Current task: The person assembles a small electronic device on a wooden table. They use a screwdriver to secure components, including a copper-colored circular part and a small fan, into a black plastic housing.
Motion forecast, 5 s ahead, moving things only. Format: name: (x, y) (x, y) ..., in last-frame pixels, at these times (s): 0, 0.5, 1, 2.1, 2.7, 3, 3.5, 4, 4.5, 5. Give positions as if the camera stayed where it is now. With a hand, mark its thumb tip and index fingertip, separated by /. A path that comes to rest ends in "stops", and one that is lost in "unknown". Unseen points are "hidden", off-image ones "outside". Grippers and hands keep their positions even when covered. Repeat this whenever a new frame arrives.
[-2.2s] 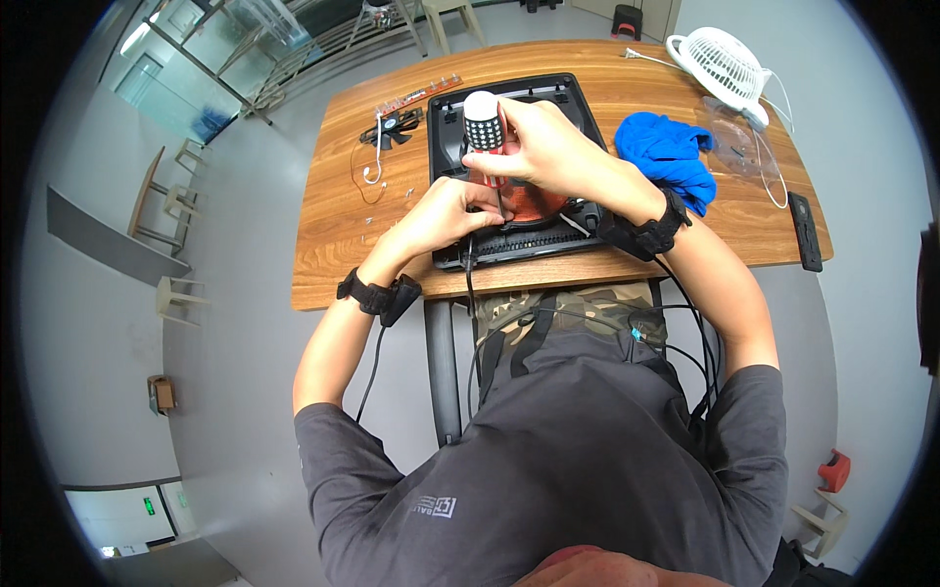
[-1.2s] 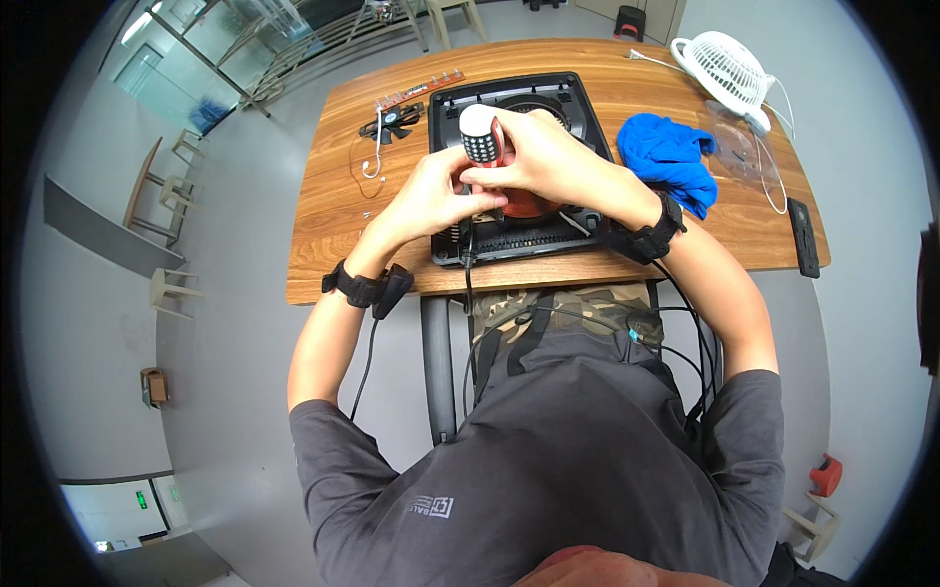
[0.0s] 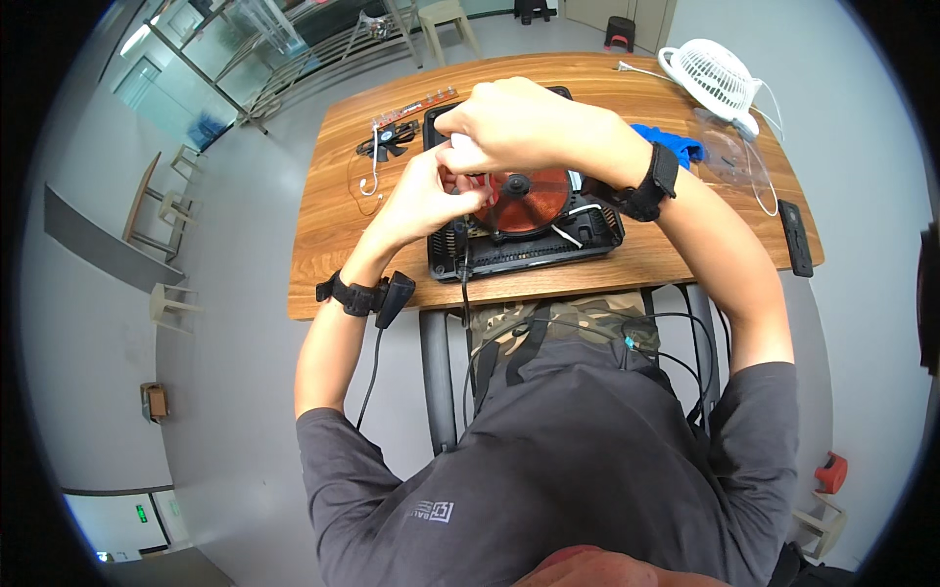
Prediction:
red, white and black screwdriver: (466, 178) (465, 156) (458, 164) (459, 155) (464, 154) (470, 158) (469, 158) (462, 157) (467, 159) (472, 161)
left hand: (483, 195)/(482, 173) (484, 190)/(475, 167) (489, 187)/(477, 153) (492, 196)/(482, 164) (496, 194)/(491, 166) (483, 198)/(483, 175) (488, 191)/(487, 166) (492, 198)/(487, 176) (487, 193)/(486, 171) (491, 196)/(487, 179)
right hand: (446, 158)/(470, 140) (448, 157)/(477, 138) (440, 152)/(478, 145) (454, 158)/(473, 139) (459, 157)/(489, 140) (455, 166)/(483, 150) (458, 160)/(477, 139) (459, 164)/(483, 143) (464, 166)/(483, 142) (469, 166)/(499, 142)

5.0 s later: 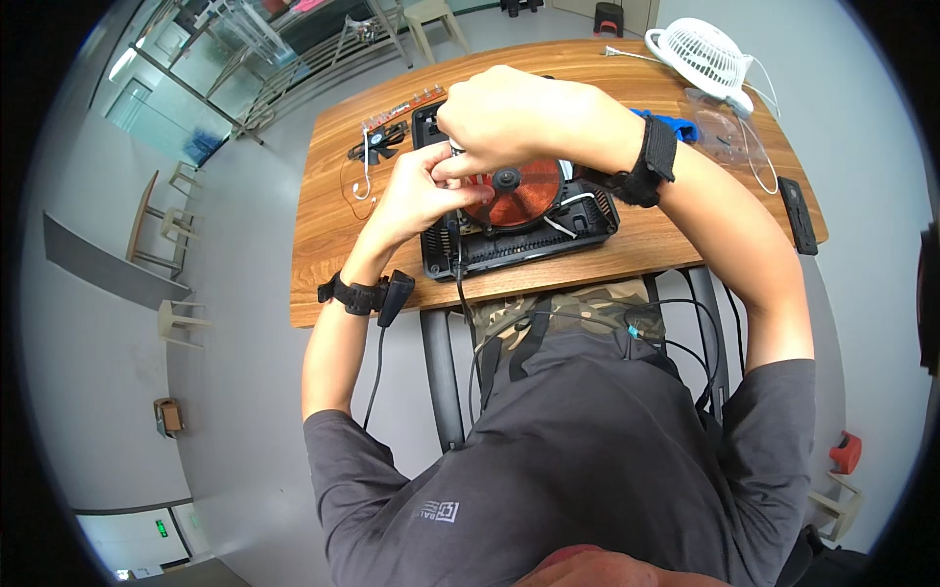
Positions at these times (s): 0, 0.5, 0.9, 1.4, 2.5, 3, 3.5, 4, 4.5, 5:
red, white and black screwdriver: (457, 158) (457, 159) (460, 161) (459, 167) (439, 176) (440, 177) (434, 179) (444, 104) (524, 43) (548, 40)
small silver screw: hidden hidden hidden hidden (390, 236) (389, 237) (374, 233) (441, 179) (507, 125) (518, 118)
left hand: (480, 192)/(474, 175) (484, 196)/(481, 171) (481, 201)/(478, 172) (478, 200)/(478, 179) (365, 236)/(365, 231) (385, 244)/(382, 238) (371, 236)/(365, 233) (432, 178)/(433, 173) (508, 126)/(510, 119) (519, 118)/(521, 112)
right hand: (453, 163)/(482, 137) (450, 175)/(467, 139) (457, 174)/(475, 142) (453, 186)/(476, 148) (432, 198)/(458, 175) (433, 201)/(457, 178) (431, 203)/(445, 181) (413, 100)/(442, 89) (505, 22)/(524, 26) (532, 15)/(549, 27)

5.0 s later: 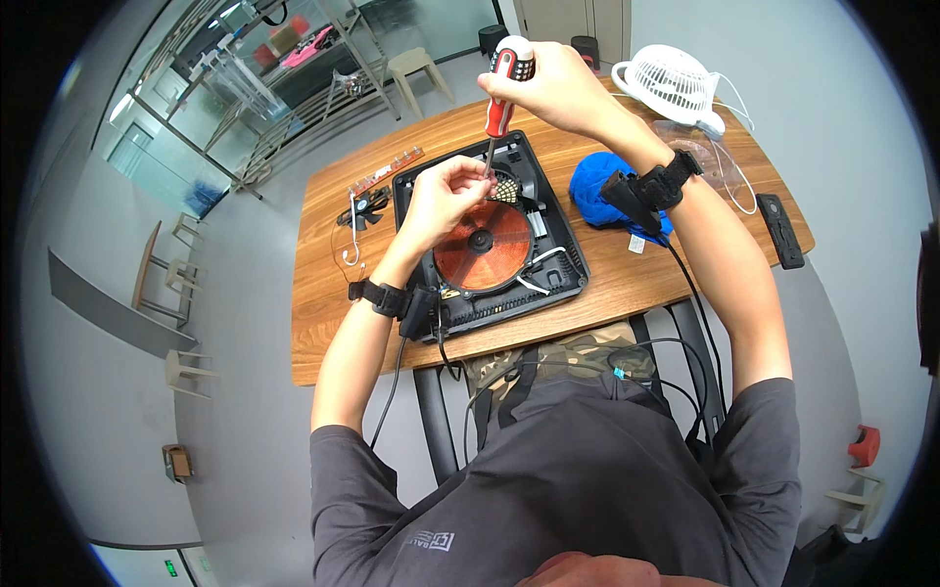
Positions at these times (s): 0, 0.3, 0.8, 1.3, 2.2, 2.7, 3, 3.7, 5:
red, white and black screwdriver: (501, 106) (507, 107) (515, 111) (517, 118) (523, 137) (513, 147) (514, 148) (511, 153) (500, 158)
small silver screw: (488, 181) (490, 184) (495, 186) (502, 185) (520, 195) (514, 201) hidden hidden hidden
left hand: (487, 182)/(489, 174) (489, 183)/(492, 174) (492, 185)/(495, 175) (501, 189)/(499, 179) (503, 218)/(504, 200) stops
right hand: (481, 84)/(502, 91) (487, 88)/(509, 95) (498, 87)/(520, 96) (497, 97)/(523, 101) (505, 116)/(524, 118) (494, 133)/(510, 130) (495, 133)/(511, 129) (491, 145)/(505, 135) (479, 149)/(495, 138)

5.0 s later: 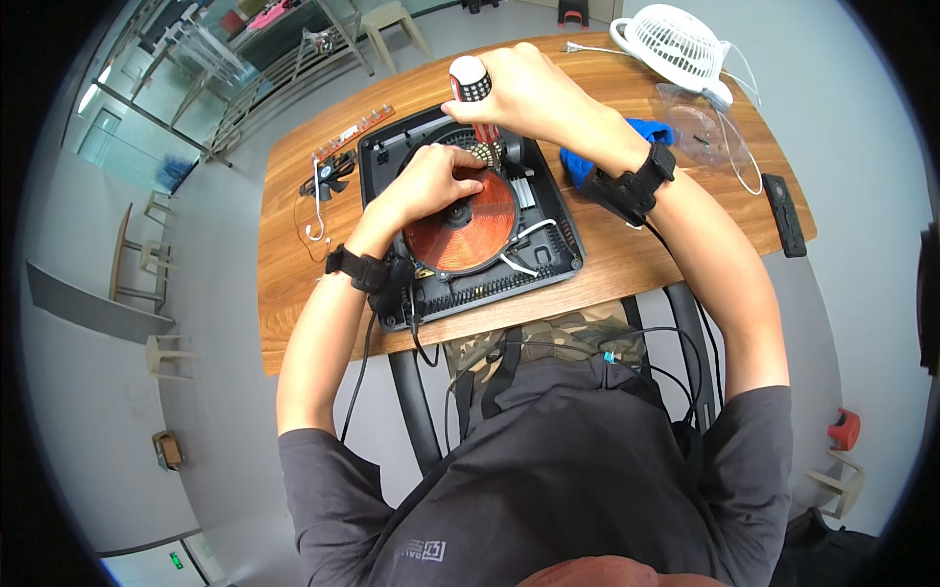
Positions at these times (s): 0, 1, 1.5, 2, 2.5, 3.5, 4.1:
left hand: (476, 186)/(481, 163) (497, 143)/(488, 132) (492, 129)/(481, 120) (497, 125)/(487, 115) (499, 116)/(493, 103) (493, 115)/(483, 91) (501, 121)/(492, 94)
right hand: (456, 107)/(475, 94) (462, 100)/(469, 74) (444, 98)/(449, 71) (467, 100)/(467, 67) (451, 87)/(470, 56) (460, 93)/(479, 82) (467, 93)/(487, 79)

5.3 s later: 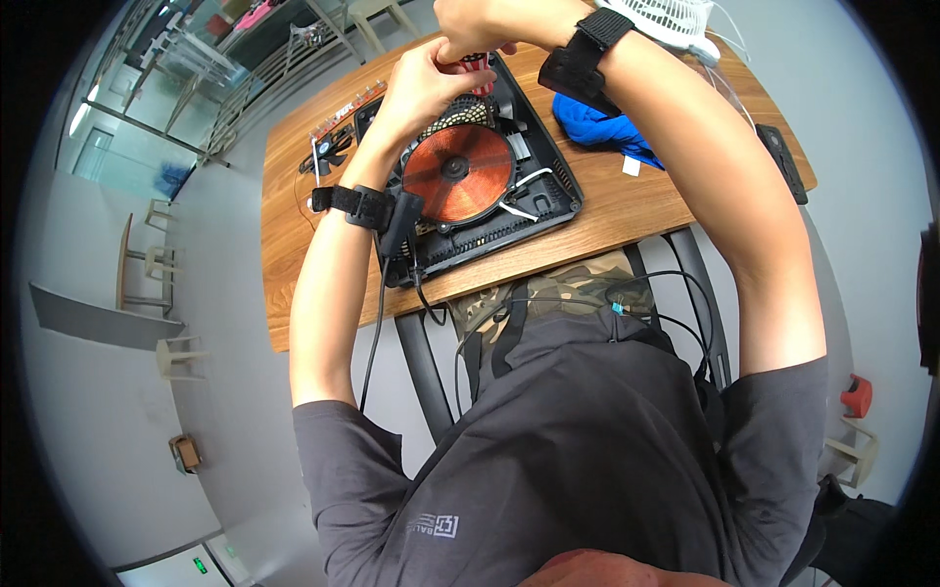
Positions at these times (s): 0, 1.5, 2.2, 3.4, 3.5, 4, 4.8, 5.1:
left hand: (491, 77)/(480, 64) (482, 80)/(478, 65) (477, 75)/(474, 66) (484, 77)/(486, 62) (484, 77)/(486, 62) (438, 145)/(437, 123) (425, 139)/(436, 128) (426, 138)/(435, 126)
right hand: (454, 51)/(473, 31) (460, 66)/(469, 47) (456, 66)/(480, 40) (452, 61)/(475, 46) (451, 60)/(474, 46) (445, 59)/(465, 28) (427, 44)/(453, 21) (441, 52)/(463, 30)

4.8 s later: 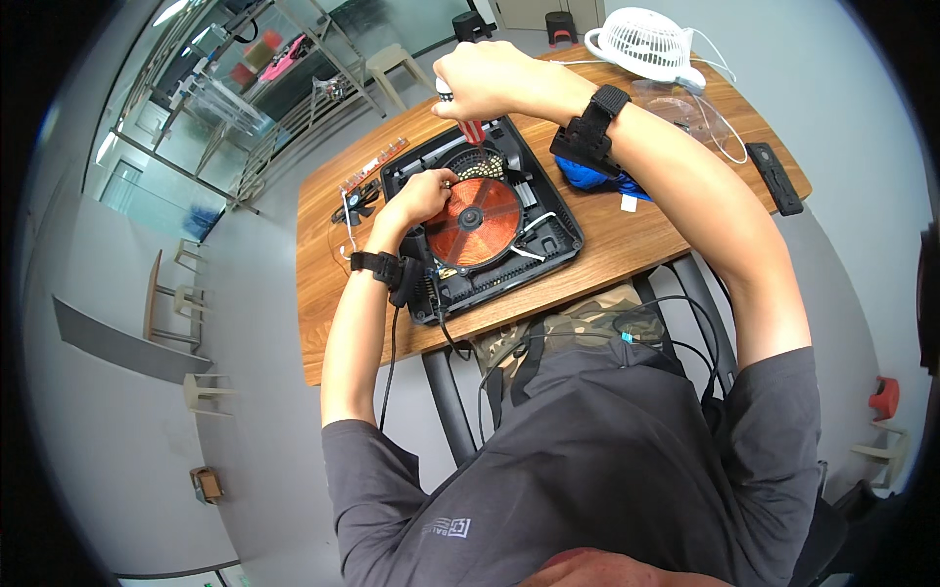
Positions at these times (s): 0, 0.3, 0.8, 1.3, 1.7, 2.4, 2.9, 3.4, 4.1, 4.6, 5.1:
red, white and black screwdriver: (467, 125) (477, 129) (478, 135) (479, 135) (478, 135) (478, 126) (478, 125) (482, 124) (336, 222) (340, 307) (343, 315)
left hand: (446, 191)/(455, 181) (447, 190)/(454, 179) (475, 163)/(475, 151) (487, 146)/(480, 140) (487, 145)/(479, 137) (491, 134)/(479, 132) (493, 137)/(484, 134) (499, 135)/(493, 130) (336, 237)/(332, 212) (333, 309)/(336, 292) (335, 319)/(339, 303)
right hand: (441, 108)/(461, 85) (453, 115)/(471, 93) (453, 121)/(471, 98) (454, 121)/(472, 98) (453, 123)/(472, 98) (460, 114)/(479, 98) (453, 112)/(486, 101) (460, 114)/(496, 100) (505, 155)/(522, 139) (503, 190)/(503, 174) (502, 178)/(510, 175)

